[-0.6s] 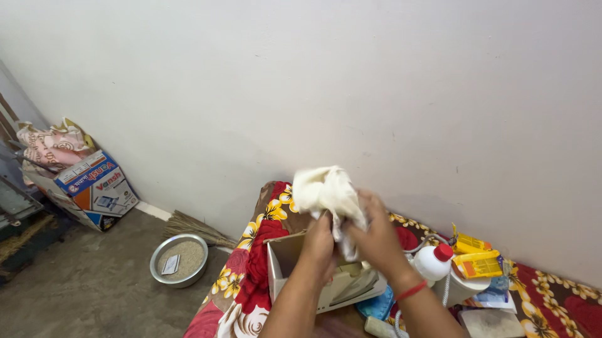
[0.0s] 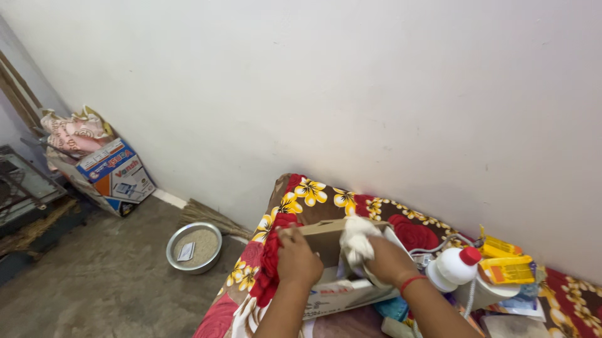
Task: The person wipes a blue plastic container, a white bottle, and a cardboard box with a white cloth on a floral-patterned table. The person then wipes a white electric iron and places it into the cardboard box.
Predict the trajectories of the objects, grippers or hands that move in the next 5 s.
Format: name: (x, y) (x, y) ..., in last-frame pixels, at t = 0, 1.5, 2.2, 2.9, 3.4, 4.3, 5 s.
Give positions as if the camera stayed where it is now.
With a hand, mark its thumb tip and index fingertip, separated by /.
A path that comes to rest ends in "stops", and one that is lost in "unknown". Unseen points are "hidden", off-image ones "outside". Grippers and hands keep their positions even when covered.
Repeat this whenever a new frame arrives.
white cloth: (357, 242) (391, 254) (464, 258) (500, 290) (506, 323) outside outside
white Bajaj cardboard box: (337, 268) (353, 264) (346, 265) (337, 250) (340, 261) stops
left hand: (314, 254)/(288, 222) (300, 265)/(309, 239) (294, 244)/(299, 225) (336, 287)/(341, 279) (457, 289)/(439, 268) outside outside/(507, 326)
right hand: (368, 255)/(366, 239) (430, 240)/(425, 232) (502, 247)/(496, 228) (541, 292)/(531, 272) (530, 326)/(515, 301) outside outside

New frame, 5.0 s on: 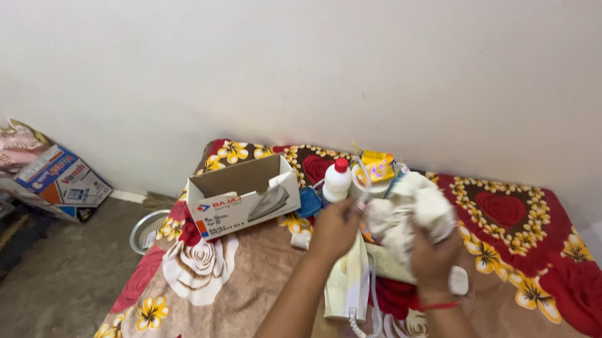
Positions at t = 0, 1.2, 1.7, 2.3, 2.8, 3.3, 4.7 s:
white cloth: (410, 214) (359, 189) (395, 180) (340, 189) (347, 200) (393, 176) (388, 171)
iron's white plug and cord: (356, 208) hidden (334, 205) hidden hidden (338, 168) (328, 179)
left hand: (361, 207)/(356, 200) (334, 178)/(351, 178) (324, 188)/(339, 188) (311, 169)/(342, 193) (317, 160)/(348, 195) (349, 167)/(358, 175) (328, 161)/(332, 165)
right hand: (411, 214)/(425, 196) (360, 187)/(366, 167) (397, 170)/(408, 154) (338, 193)/(354, 169) (344, 194)/(357, 172) (408, 163)/(410, 142) (392, 167)/(407, 145)

